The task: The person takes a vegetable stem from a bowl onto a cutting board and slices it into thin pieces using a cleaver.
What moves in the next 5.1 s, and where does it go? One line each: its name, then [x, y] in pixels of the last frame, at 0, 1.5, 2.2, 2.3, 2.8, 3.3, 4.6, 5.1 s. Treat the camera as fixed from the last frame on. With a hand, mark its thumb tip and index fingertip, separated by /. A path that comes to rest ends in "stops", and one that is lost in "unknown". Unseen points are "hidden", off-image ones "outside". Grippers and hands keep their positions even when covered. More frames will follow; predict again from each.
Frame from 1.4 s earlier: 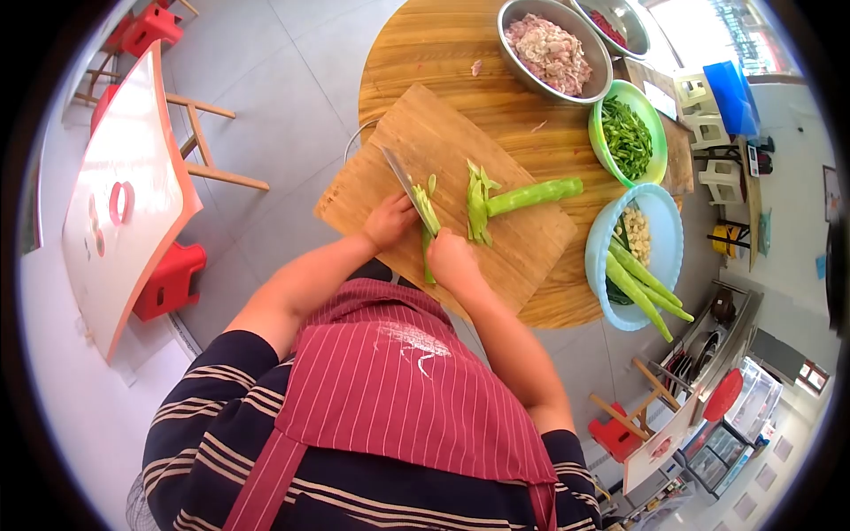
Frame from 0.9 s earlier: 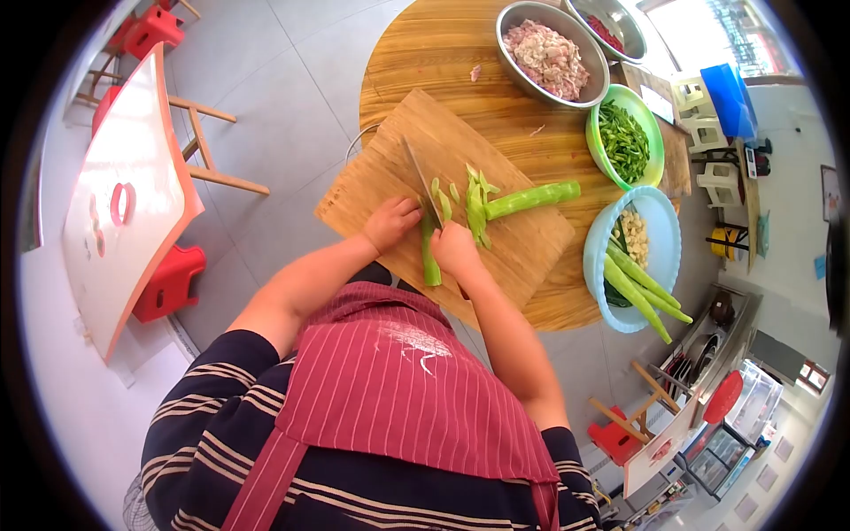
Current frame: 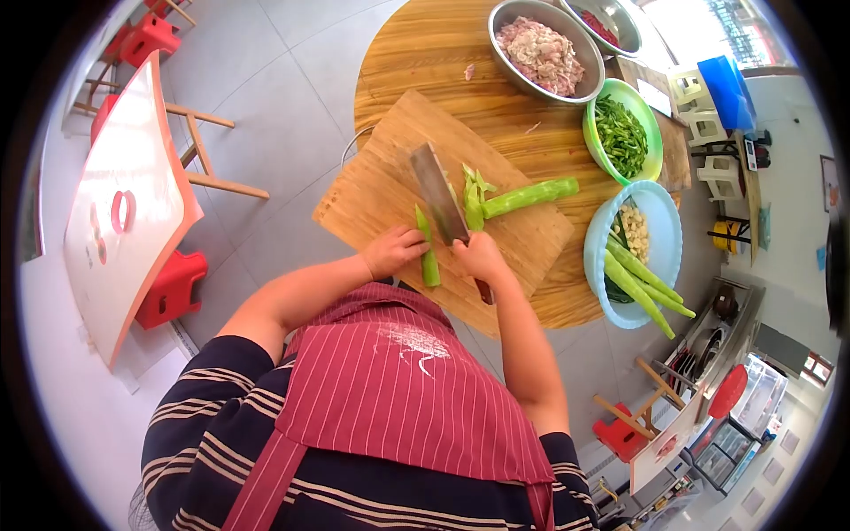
cleaver: [440, 194] [432, 194] [430, 192] [423, 204] [459, 191] [417, 210] [435, 207] [447, 212]
short green stem piece: [428, 248] [433, 247] [435, 252] [434, 253] [435, 251] [435, 258] [437, 260] [441, 234]
left hand: [413, 254]/[427, 245] [415, 234]/[427, 224] [415, 235]/[426, 225] [415, 236]/[426, 227] [425, 254]/[437, 244] [418, 245]/[430, 234] [424, 261]/[434, 247] [431, 256]/[443, 235]
right hand: [456, 240]/[459, 245] [446, 246]/[452, 250] [445, 246]/[453, 250] [446, 250]/[453, 254] [465, 243]/[469, 248] [444, 259]/[453, 263] [452, 257]/[457, 259] [456, 272]/[467, 267]

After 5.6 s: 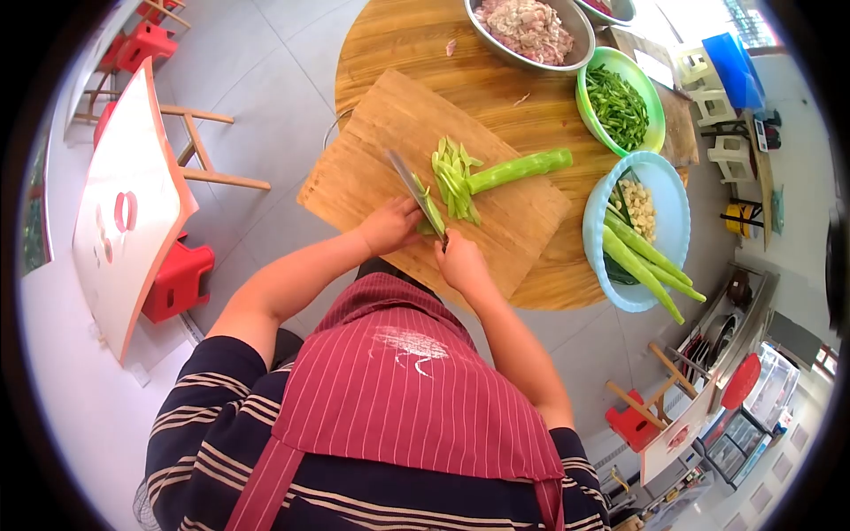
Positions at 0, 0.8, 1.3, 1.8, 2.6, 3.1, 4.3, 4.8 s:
cleaver: [414, 190] [412, 183] [426, 181] [428, 193] [424, 205] [429, 194] [420, 191] [410, 195]
right hand: [437, 244]/[449, 242] [431, 238]/[442, 238] [432, 234]/[441, 234] [440, 240]/[448, 242] [439, 259]/[447, 260] [441, 252]/[447, 258] [433, 241]/[443, 240] [432, 253]/[442, 252]

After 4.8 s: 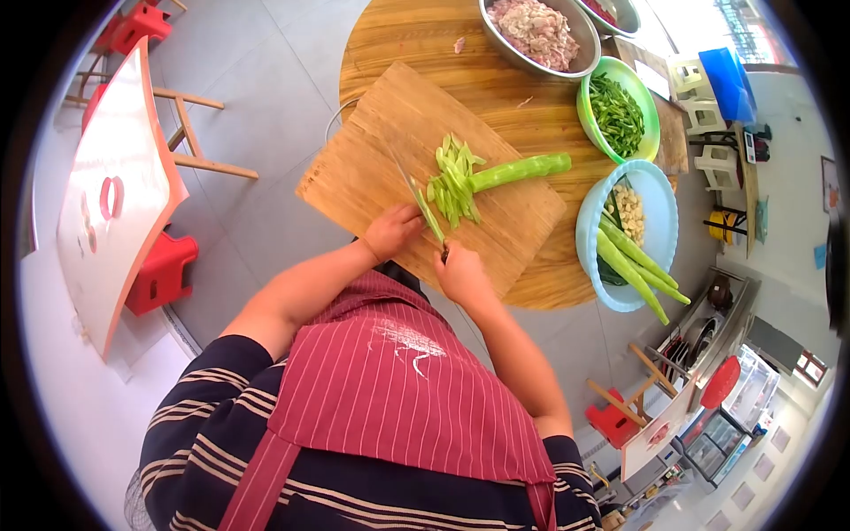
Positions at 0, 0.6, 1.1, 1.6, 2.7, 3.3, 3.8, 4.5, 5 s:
cleaver: [413, 190] [422, 185] [431, 180] [424, 201] [419, 179] [472, 246] [435, 253] [482, 207] [422, 195]
long peeled green stem: [521, 170] [521, 170] [521, 170] [521, 170] [521, 170] [521, 170] [532, 163] [422, 152] [407, 178]
pile of green stem slices: [454, 182] [454, 182] [454, 182] [454, 182] [454, 182] [465, 182] [457, 204] [484, 197] [491, 196]
left hand: [417, 230]/[425, 221] [415, 230]/[423, 221] [415, 229]/[422, 220] [415, 230]/[421, 221] [419, 231]/[429, 221] [492, 241]/[520, 217] [522, 177]/[527, 152] [427, 166]/[424, 140] [374, 222]/[364, 196]
right hand: [434, 249]/[443, 248] [433, 240]/[441, 244] [434, 236]/[442, 242] [434, 256]/[445, 261] [436, 234]/[443, 236] [493, 276]/[509, 266] [458, 306]/[472, 294] [471, 255]/[472, 265] [429, 233]/[440, 227]

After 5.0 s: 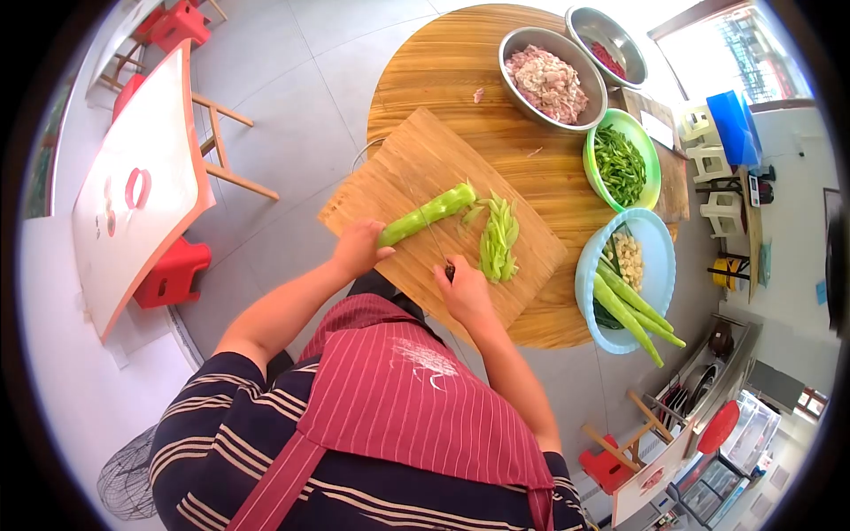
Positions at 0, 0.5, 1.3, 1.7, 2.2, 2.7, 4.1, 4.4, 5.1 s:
cleaver: [434, 232] [437, 208] [438, 238] [440, 242] [431, 228] [443, 193] [452, 268] [432, 248] [411, 219]
long peeled green stem: [422, 216] [402, 232] [427, 232] [424, 232] [422, 232] [430, 229] [415, 243] stops
left hand: [388, 253]/[381, 228] [390, 241]/[397, 222] [418, 246]/[424, 230] [419, 246]/[424, 230] [418, 247]/[423, 231] [430, 254]/[437, 229] [411, 183]/[419, 175] [410, 250]/[418, 237] [412, 250]/[416, 237]
right hand: [438, 267]/[449, 263] [446, 255]/[454, 259] [451, 291]/[461, 295] [454, 294]/[463, 298] [443, 277]/[451, 285] [455, 244]/[461, 251] [453, 319]/[458, 312] [445, 302]/[454, 294] [434, 264]/[441, 261]

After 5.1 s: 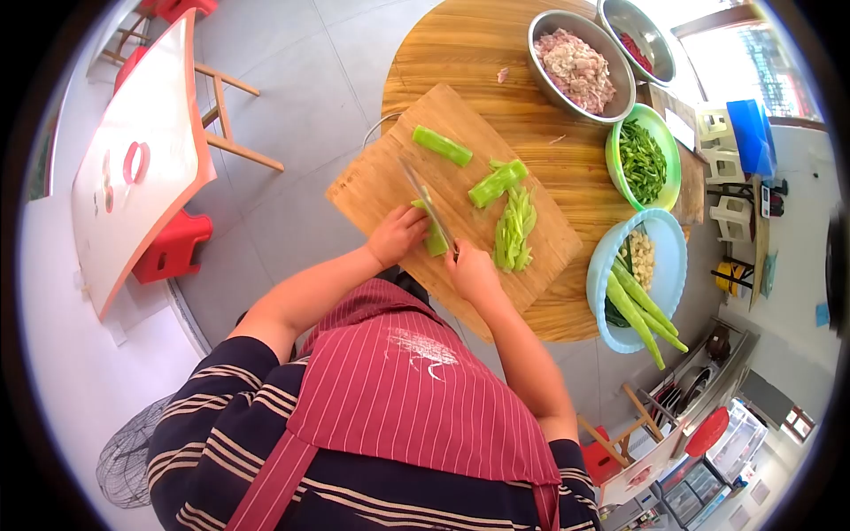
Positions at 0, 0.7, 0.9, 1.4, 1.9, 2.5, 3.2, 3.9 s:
cleaver: [426, 202] [428, 188] [447, 196] [438, 212] [434, 202] [437, 198] [430, 196] [433, 211]
long peeled green stem: [432, 230] [431, 229] [441, 229] [448, 239] [449, 238] [451, 235] [449, 240] [449, 244]
left hand: [425, 234]/[430, 220] [425, 235]/[430, 220] [434, 234]/[438, 219] [440, 233]/[445, 220] [439, 235]/[445, 221] [441, 236]/[446, 224] [438, 237]/[445, 226] [437, 243]/[446, 231]
right hand: [448, 251]/[455, 247] [446, 237]/[451, 233] [463, 249]/[468, 246] [464, 265]/[473, 261] [461, 253]/[468, 249] [464, 251]/[471, 246] [460, 244]/[467, 238] [467, 257]/[473, 256]

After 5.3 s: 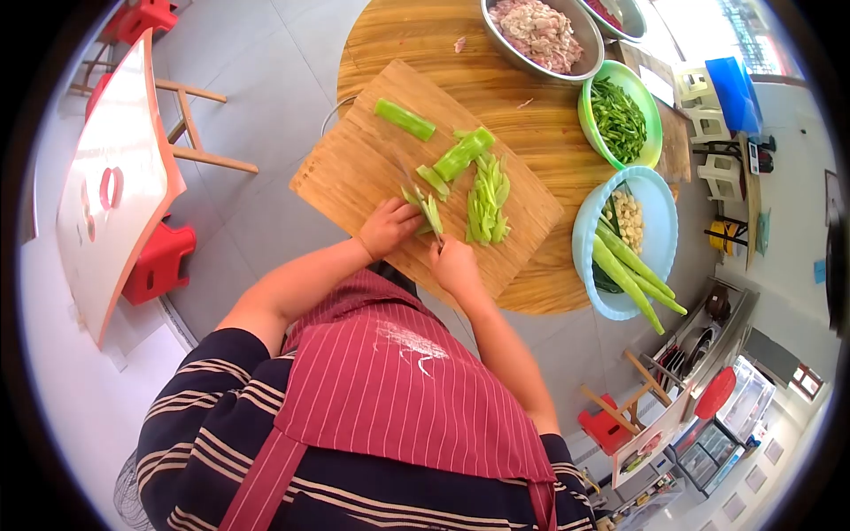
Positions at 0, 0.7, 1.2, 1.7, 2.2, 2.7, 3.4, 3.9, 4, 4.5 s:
cleaver: [418, 196] [427, 214] [405, 216] [399, 209] [396, 202] [401, 196] [404, 191] [419, 198] [411, 215] [402, 208]
right hand: [434, 247]/[442, 246] [437, 257]/[443, 258] [446, 263]/[455, 259] [437, 254]/[447, 252] [435, 246]/[444, 243] [430, 236]/[438, 237] [431, 242]/[440, 238] [434, 247]/[441, 248] [431, 256]/[440, 259] [431, 256]/[440, 256]

